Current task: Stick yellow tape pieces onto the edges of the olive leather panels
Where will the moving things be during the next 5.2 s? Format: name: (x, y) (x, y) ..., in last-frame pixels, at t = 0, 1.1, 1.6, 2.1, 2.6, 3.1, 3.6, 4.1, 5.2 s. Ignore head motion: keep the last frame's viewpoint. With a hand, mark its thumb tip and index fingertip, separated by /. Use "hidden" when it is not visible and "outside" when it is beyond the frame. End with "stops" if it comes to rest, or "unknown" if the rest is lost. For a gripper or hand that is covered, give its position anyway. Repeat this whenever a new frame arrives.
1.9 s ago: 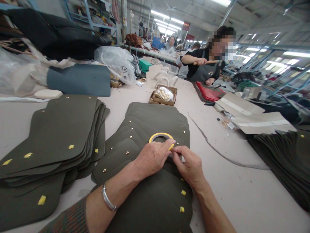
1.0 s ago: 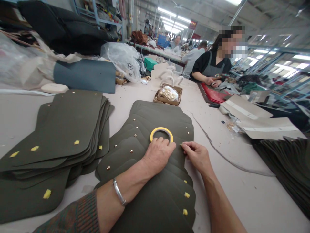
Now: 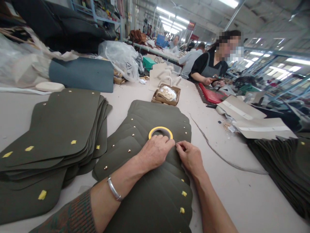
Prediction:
yellow tape roll: (161, 135) (165, 141) (160, 138) (161, 139) (161, 139) (163, 140) (168, 142) (168, 142) (164, 137)
left hand: (169, 147)/(171, 148) (175, 151)/(174, 154) (168, 151)/(169, 152) (167, 152)/(170, 153) (168, 151)/(169, 153) (169, 152)/(171, 154) (177, 154)/(186, 144) (177, 155)/(179, 154) (171, 150)/(172, 151)
right hand: (178, 146)/(176, 148) (180, 151)/(178, 153) (187, 152)/(187, 154) (186, 154)/(185, 156) (188, 151)/(189, 149) (185, 152)/(183, 153) (189, 155)/(185, 151) (184, 156)/(180, 157) (186, 144)/(185, 146)

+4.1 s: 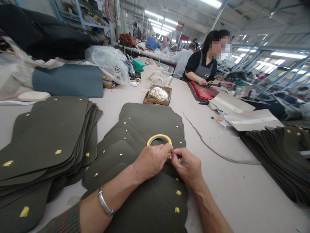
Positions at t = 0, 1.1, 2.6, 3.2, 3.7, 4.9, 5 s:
yellow tape roll: (159, 142) (156, 138) (160, 141) (158, 139) (155, 139) (157, 137) (157, 136)
left hand: (168, 154)/(171, 153) (163, 150)/(165, 151) (169, 150)/(175, 139) (168, 149)/(168, 151) (164, 151)/(164, 153) (165, 148)/(167, 149) (164, 147)/(169, 146)
right hand: (176, 154)/(172, 156) (179, 142)/(178, 145) (176, 151)/(173, 147) (173, 150)/(171, 152) (178, 143)/(177, 144) (174, 144)/(174, 147) (175, 147)/(175, 151)

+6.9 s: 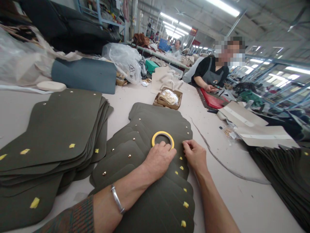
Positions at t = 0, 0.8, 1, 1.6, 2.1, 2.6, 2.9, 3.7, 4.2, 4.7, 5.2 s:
yellow tape roll: (163, 141) (163, 141) (164, 141) (164, 141) (164, 142) (165, 140) (164, 140) (165, 145) (165, 143) (162, 141) (170, 145)
left hand: (170, 154)/(171, 156) (169, 155)/(172, 156) (169, 155)/(172, 156) (172, 157)/(172, 156) (173, 160)/(173, 155) (171, 155)/(174, 154) (171, 156)/(174, 154) (173, 160)/(176, 158) (176, 159)/(176, 157) (170, 154)/(174, 151) (178, 155)/(186, 148)
right hand: (184, 142)/(183, 144) (186, 142)/(185, 143) (184, 140)/(182, 142) (188, 149)/(185, 149) (186, 160)/(184, 159) (188, 159)/(185, 159) (186, 160)/(184, 159) (182, 174)/(180, 164) (182, 147)/(182, 136) (183, 162)/(182, 149) (187, 157)/(184, 149)

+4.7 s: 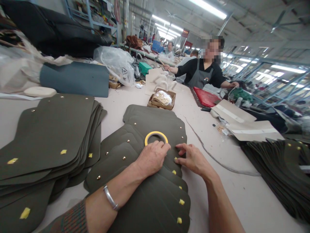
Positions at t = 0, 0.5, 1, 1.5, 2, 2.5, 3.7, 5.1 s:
yellow tape roll: (156, 141) (164, 145) (163, 143) (161, 142) (162, 142) (159, 143) (158, 143) (162, 144)
left hand: (165, 153)/(169, 150) (172, 154)/(179, 147) (171, 156)/(177, 147) (172, 153)/(172, 156) (173, 154)/(172, 157) (167, 156)/(168, 157) (166, 155)/(168, 156) (172, 155)/(173, 155)
right hand: (178, 160)/(176, 148) (180, 155)/(177, 148) (179, 157)/(174, 156) (176, 154)/(175, 157) (178, 150)/(179, 154) (183, 151)/(185, 157) (183, 154)/(181, 156) (179, 157)/(175, 158)

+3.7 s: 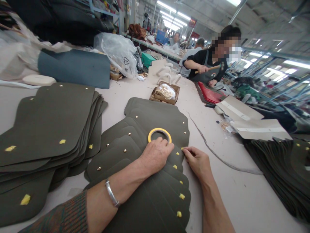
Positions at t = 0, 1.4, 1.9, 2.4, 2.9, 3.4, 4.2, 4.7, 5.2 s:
yellow tape roll: (160, 138) (163, 139) (161, 136) (161, 136) (160, 135) (160, 134) (155, 127) (156, 120) (158, 113)
stack of olive leather panels with tape tabs: (145, 188) (145, 188) (145, 188) (145, 188) (145, 188) (145, 188) (138, 194) (135, 202) (131, 209)
left hand: (167, 150)/(169, 151) (173, 150)/(175, 150) (173, 148)/(171, 152) (169, 149)/(170, 150) (168, 149)/(169, 151) (169, 146)/(172, 146) (165, 139)/(170, 136) unknown
right hand: (184, 150)/(183, 151) (180, 152)/(177, 153) (178, 144)/(177, 146) (186, 140)/(185, 142) (186, 140)/(187, 141) (184, 136)/(183, 134) (165, 137)/(166, 139) unknown

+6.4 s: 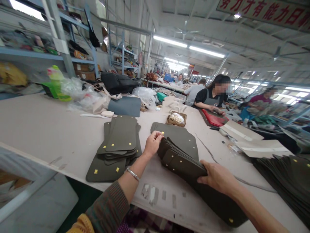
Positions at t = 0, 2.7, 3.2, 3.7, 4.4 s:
yellow tape roll: (160, 135) (158, 150) (157, 150) (157, 150) (161, 149)
stack of olive leather panels with studs: (178, 138) (178, 138) (173, 143) (175, 145) (180, 157)
left hand: (162, 135)/(163, 136) (166, 152)/(167, 154) unknown
right hand: (201, 179)/(198, 169) (146, 119)/(150, 118) (165, 126)/(165, 124) (166, 132)/(166, 130) (166, 138)/(168, 134)

